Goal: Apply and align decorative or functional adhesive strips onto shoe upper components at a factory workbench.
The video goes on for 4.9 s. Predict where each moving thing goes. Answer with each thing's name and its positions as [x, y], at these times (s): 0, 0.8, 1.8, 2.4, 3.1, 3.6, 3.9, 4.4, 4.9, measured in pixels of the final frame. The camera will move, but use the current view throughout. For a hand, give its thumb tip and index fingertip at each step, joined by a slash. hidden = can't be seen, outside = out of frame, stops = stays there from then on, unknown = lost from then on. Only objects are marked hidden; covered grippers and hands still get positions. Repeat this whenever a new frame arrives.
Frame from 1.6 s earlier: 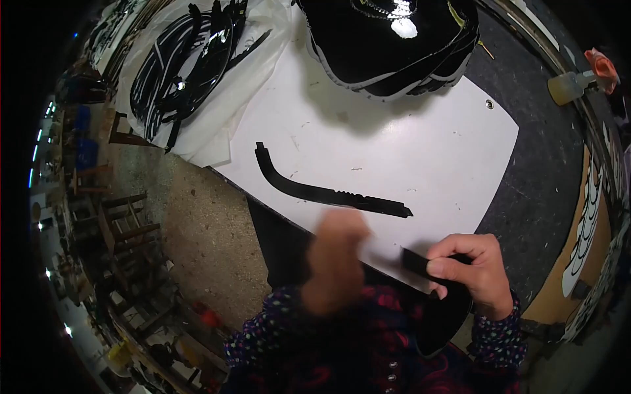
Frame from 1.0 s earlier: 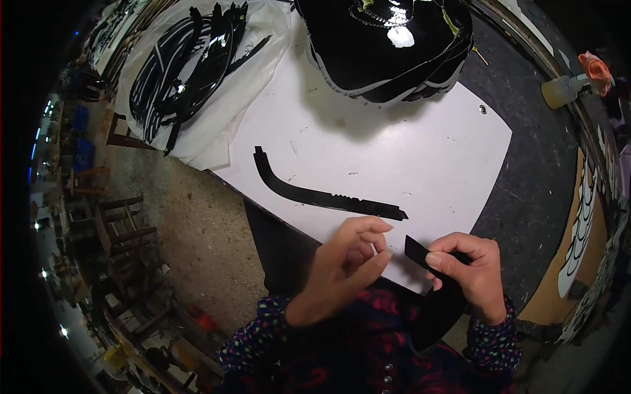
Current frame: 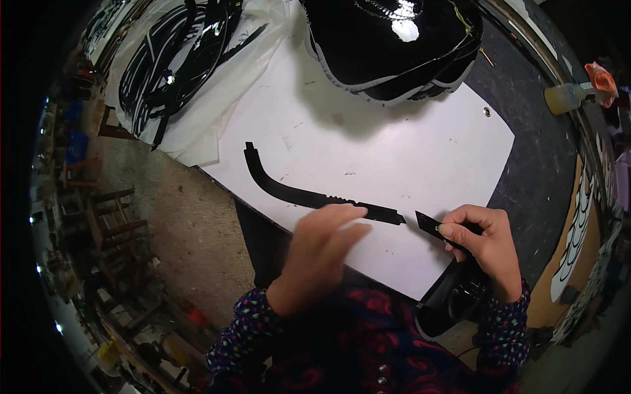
black shoe upper piece: [465, 281] [458, 274] [444, 291] [448, 301] [447, 297] [443, 300] [454, 294] [458, 274] [458, 275]
left hand: [348, 234]/[358, 220] [369, 240]/[378, 231] [405, 249]/[395, 227] [364, 236]/[367, 236] [398, 263]/[391, 247] [393, 246]/[388, 251] [325, 230]/[326, 231] [378, 260]/[380, 240] [377, 256]/[382, 238]
right hand: [443, 227]/[440, 233] [423, 227]/[423, 233] [423, 242]/[420, 247] [436, 253]/[432, 257] [431, 251]/[429, 254] [423, 258]/[421, 261] [441, 249]/[439, 252] [426, 227]/[426, 234] [425, 228]/[425, 235]

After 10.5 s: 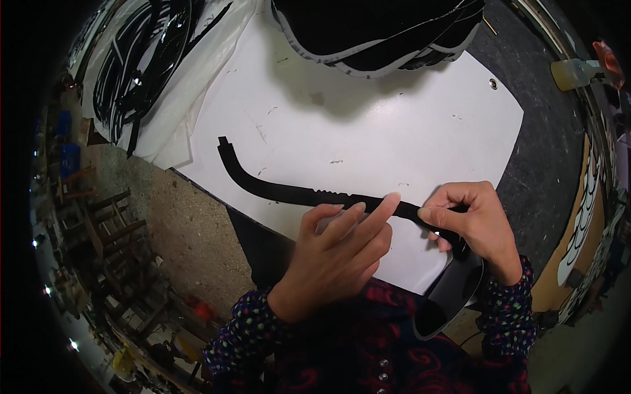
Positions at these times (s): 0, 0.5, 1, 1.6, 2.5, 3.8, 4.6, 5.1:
curved black notched strip: [300, 196] [300, 196] [299, 190] [298, 187] [302, 189] [332, 226] [143, 40] hidden
black shoe upper piece: [461, 269] [462, 269] [460, 269] [475, 246] [421, 277] [428, 284] [209, 290] [118, 21]
left hand: [369, 245]/[373, 240] [368, 244]/[378, 237] [369, 239]/[395, 205] [372, 234]/[389, 202] [368, 238]/[371, 209] [305, 222]/[323, 216] [106, 38]/[125, 17] unknown
right hand: [422, 210]/[423, 219] [423, 209]/[424, 219] [420, 208]/[424, 218] [457, 204]/[476, 198] [388, 178]/[371, 132] [403, 282]/[387, 267] [316, 256]/[248, 180] [117, 87]/outside

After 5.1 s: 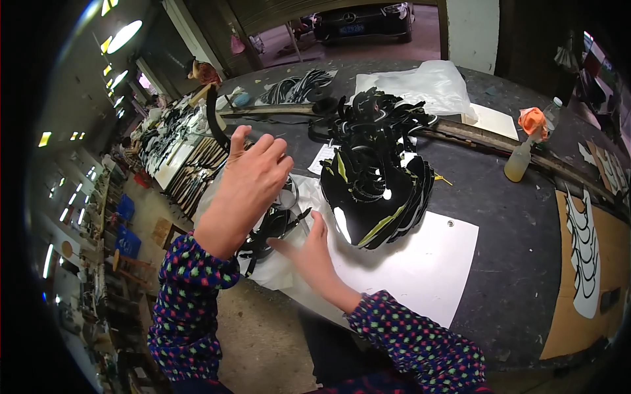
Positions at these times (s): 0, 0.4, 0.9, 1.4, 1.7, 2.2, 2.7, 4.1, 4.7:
curved black notched strip: [227, 144] [207, 131] hidden hidden hidden hidden hidden hidden hidden
black shoe upper piece: [288, 225] [301, 228] [344, 182] [376, 202] [393, 182] [384, 183] stops
curved black notched strip: hidden hidden hidden hidden hidden hidden hidden [193, 199] [165, 204]
black strip with yellow-green marking: hidden hidden hidden hidden hidden hidden hidden [207, 196] [178, 217]
left hand: [274, 168]/[276, 170] [228, 172]/[234, 170] [329, 109]/[347, 92] [354, 202]/[325, 191] [377, 188]/[339, 183] [286, 238]/[276, 222] [227, 227]/[223, 223] [194, 208]/[190, 216] [169, 166]/[165, 176]
right hand: [267, 241]/[313, 209] [237, 231]/[271, 220] [352, 167]/[352, 155] [399, 161]/[421, 143] [404, 147]/[415, 136] [451, 234]/[454, 213] [459, 292]/[455, 275] [461, 302]/[460, 289] [432, 296]/[423, 282]

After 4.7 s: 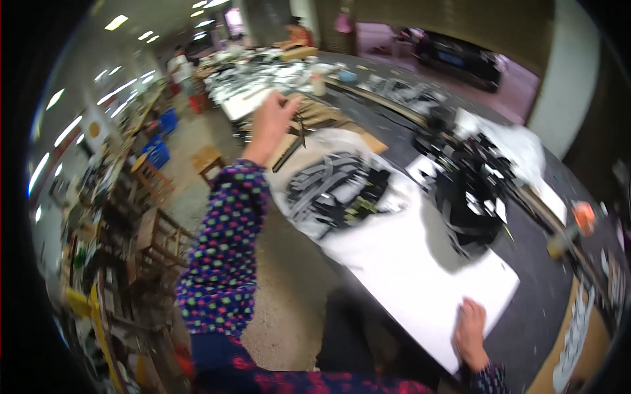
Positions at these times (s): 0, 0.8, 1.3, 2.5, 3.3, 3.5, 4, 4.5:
curved glossy black strip: hidden [413, 283] [401, 289] [406, 292] [403, 299] stops
curved black notched strip: [298, 133] [404, 254] stops
black strip with yellow-green marking: [288, 153] [413, 261] stops
left hand: [297, 101]/[282, 108] [383, 257]/[390, 235] [395, 289]/[404, 284] [413, 314]/[426, 305] [428, 326]/[440, 320] stops
right hand: [462, 321]/[462, 306] [434, 299]/[437, 286] [513, 327]/[520, 318] [490, 323]/[490, 318] [464, 326]/[466, 327] stops

